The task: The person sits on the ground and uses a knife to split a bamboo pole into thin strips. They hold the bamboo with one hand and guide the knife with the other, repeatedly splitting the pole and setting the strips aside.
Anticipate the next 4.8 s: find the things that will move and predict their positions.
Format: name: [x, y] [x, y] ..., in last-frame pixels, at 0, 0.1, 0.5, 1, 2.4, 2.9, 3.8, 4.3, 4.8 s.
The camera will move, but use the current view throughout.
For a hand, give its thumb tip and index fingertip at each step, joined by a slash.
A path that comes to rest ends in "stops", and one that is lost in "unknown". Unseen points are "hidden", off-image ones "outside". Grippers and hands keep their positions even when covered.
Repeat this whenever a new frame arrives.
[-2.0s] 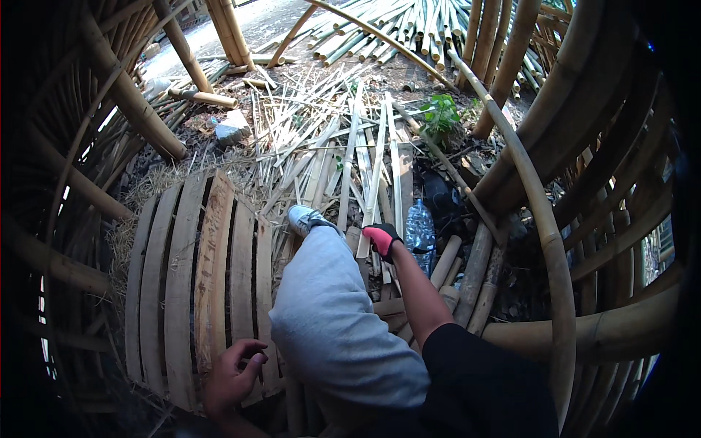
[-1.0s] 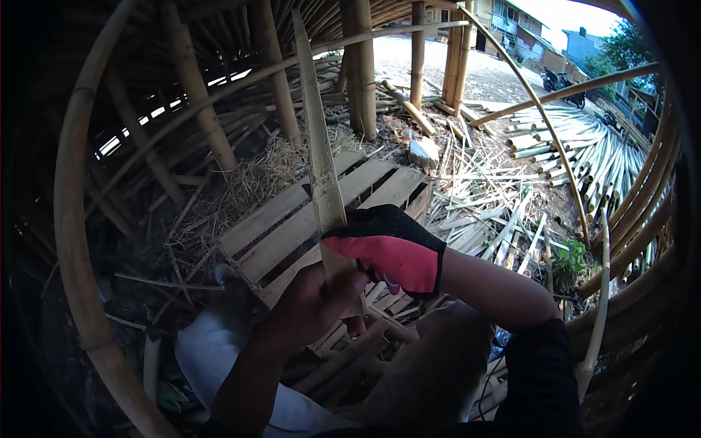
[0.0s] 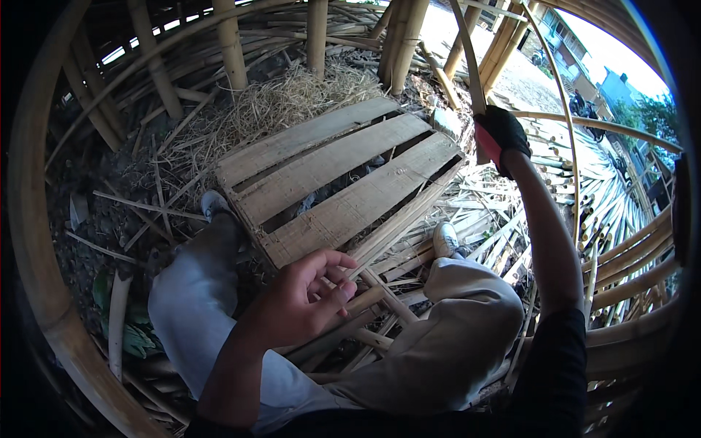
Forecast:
wide pale bamboo strip: [472, 68] [443, 122] [450, 98] [431, 123] [503, 161] [472, 145] stops
knife with pink handle: hidden hidden [486, 134] [512, 215] [541, 207] [525, 170] hidden hidden hidden
left hand: [354, 292]/[353, 268] [350, 292]/[351, 270] [357, 299]/[359, 278] [353, 297]/[355, 276] [355, 302]/[354, 284] [353, 304]/[352, 286] [348, 297]/[342, 279] [358, 299]/[348, 283] [361, 300]/[349, 285]
right hand: [473, 123]/[480, 127] [453, 168]/[458, 168] [484, 156]/[477, 168] [489, 245]/[492, 233] [535, 217]/[523, 225] [522, 170]/[515, 176] [458, 325]/[459, 326] [459, 309]/[464, 320] [447, 305]/[449, 315]

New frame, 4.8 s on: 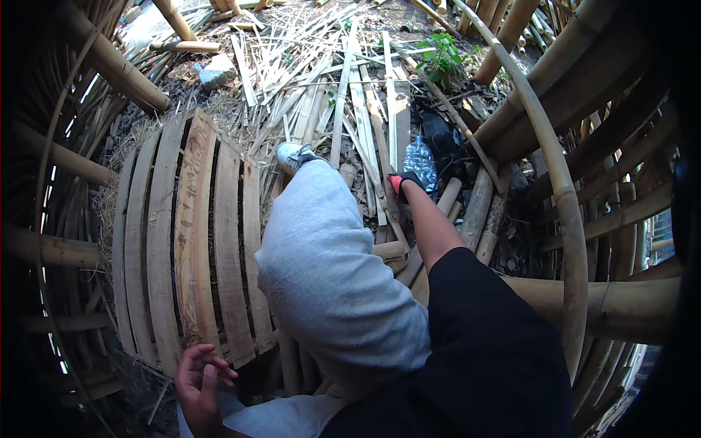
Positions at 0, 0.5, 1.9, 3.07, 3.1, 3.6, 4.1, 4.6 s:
green-backed bamboo strip with node: [391, 104] [391, 104] [394, 104] [150, 131] [140, 150] [115, 292] [147, 312] [169, 298]
knife with pink handle: hidden hidden hidden [150, 147] [144, 161] [142, 157] [83, 251] [150, 231]
left hand: [214, 363]/[211, 348] [218, 359]/[217, 344] [223, 361]/[221, 346] [180, 262]/[226, 224] [182, 271]/[223, 229] [224, 322]/[229, 318] [222, 377]/[219, 359] [217, 368]/[223, 350]
right hand: [386, 185]/[400, 187] [403, 176]/[408, 182] [413, 172]/[422, 166] [136, 171]/[157, 193] [131, 185]/[156, 206] [136, 171]/[164, 182] [85, 273]/[103, 259] [147, 238]/[177, 241]

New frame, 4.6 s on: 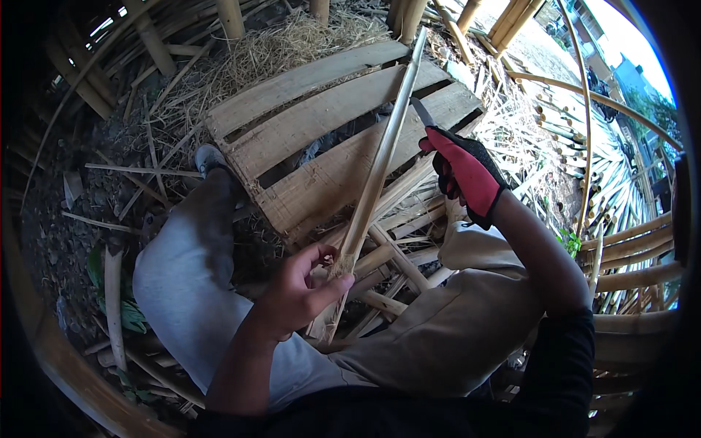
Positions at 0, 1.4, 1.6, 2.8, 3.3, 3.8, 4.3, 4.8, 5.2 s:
green-backed bamboo strip with node: [379, 173] [375, 179] [381, 164] outside [163, 97] [225, 318] [222, 425] [167, 317] [224, 386]
knife with pink handle: [432, 127] [394, 144] [380, 152] [476, 138] [450, 169] [408, 186] [447, 122] [386, 137] [267, 191]
left hand: [345, 268]/[347, 254] [333, 249]/[360, 265] [355, 260]/[371, 271] [218, 188]/[225, 136] [320, 248]/[307, 118] outside/[251, 379] unknown
right hand: [434, 131]/[425, 156] [402, 149]/[394, 177] [382, 156]/[377, 188] [475, 146]/[478, 139] [458, 165]/[447, 158] [413, 195]/[397, 175] [447, 144]/[432, 124] [379, 154]/[381, 110] [282, 219]/[272, 184]

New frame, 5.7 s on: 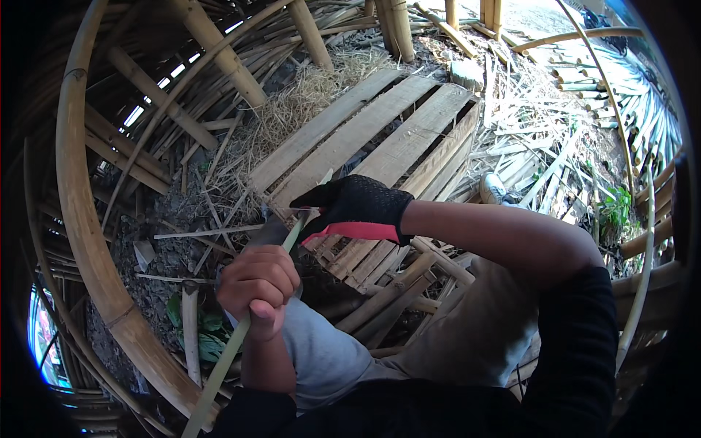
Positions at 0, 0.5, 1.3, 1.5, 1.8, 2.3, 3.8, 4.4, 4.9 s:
green-backed bamboo strip with node: [250, 312] [210, 285] [226, 311] [228, 310] [234, 318] [254, 320] [245, 101] [260, 118] [262, 126]
knife with pink handle: [315, 210] [365, 170] [340, 225] [340, 224] [347, 230] hidden [344, 152] [344, 175] [351, 174]
left hand: [257, 318]/[270, 307] [171, 277]/[214, 303] [196, 340]/[230, 337] [197, 341]/[232, 338] [199, 356]/[241, 341] [220, 355]/[258, 347] [187, 61]/[242, 84] [185, 68]/[248, 92] [179, 69]/[241, 89]
right hand: [311, 230]/[304, 206] [363, 181]/[369, 185] [343, 235]/[359, 228] [347, 236]/[356, 227] [348, 235]/[369, 231] [355, 196]/[384, 223] [353, 158]/[363, 192] [340, 177]/[353, 201] [355, 189]/[362, 188]

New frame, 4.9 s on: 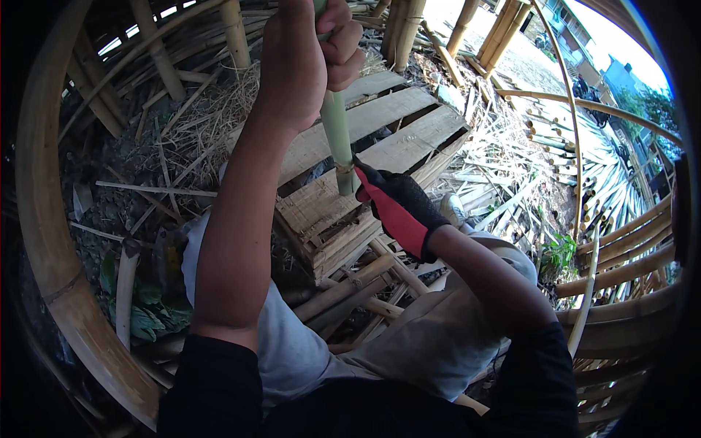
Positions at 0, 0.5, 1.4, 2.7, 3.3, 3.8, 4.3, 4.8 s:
green-backed bamboo strip with node: [329, 82] [340, 85] [324, 88] [327, 88] [317, 89] [311, 87] [284, 78] [261, 78]
knife with pink handle: [357, 163] [359, 167] [363, 138] [353, 166] [396, 112] [414, 107] [392, 170] [373, 164]
left hand: outside/[315, 34] outside/[324, 34] outside/[336, 38] outside/[301, 38] outside/[304, 43] outside/[294, 42] outside/[259, 46] [168, 4]/[230, 40]
right hand: [361, 179]/[361, 180] [360, 161]/[367, 181] [384, 147]/[384, 182] [367, 162]/[373, 203] [385, 141]/[386, 188] [372, 151]/[378, 193] [385, 173]/[383, 205] [362, 180]/[363, 189]

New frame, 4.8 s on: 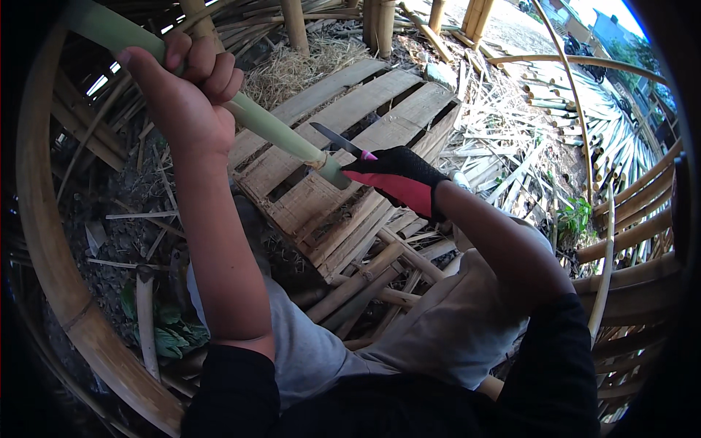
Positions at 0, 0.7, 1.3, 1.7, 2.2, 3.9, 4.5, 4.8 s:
green-backed bamboo strip with node: [219, 93] [213, 99] [219, 102] [221, 105] [225, 99] [331, 213] [354, 205] [360, 205]
knife with pink handle: [360, 153] [382, 136] [385, 132] [386, 136] [403, 90] [451, 89] [399, 138] [395, 148]
left hand: [118, 51]/[183, 65] [99, 86]/[154, 78] [91, 91]/[143, 80] [86, 87]/[141, 84] [176, 101]/[211, 121] [331, 215]/[348, 202] [344, 210]/[360, 205] [354, 211]/[367, 208]
right hand: [350, 172]/[355, 180] [373, 157]/[391, 174] [381, 156]/[382, 171] [381, 160]/[382, 174] [386, 111]/[400, 78] [473, 80]/[459, 105] [408, 138]/[420, 175] [402, 146]/[413, 186]

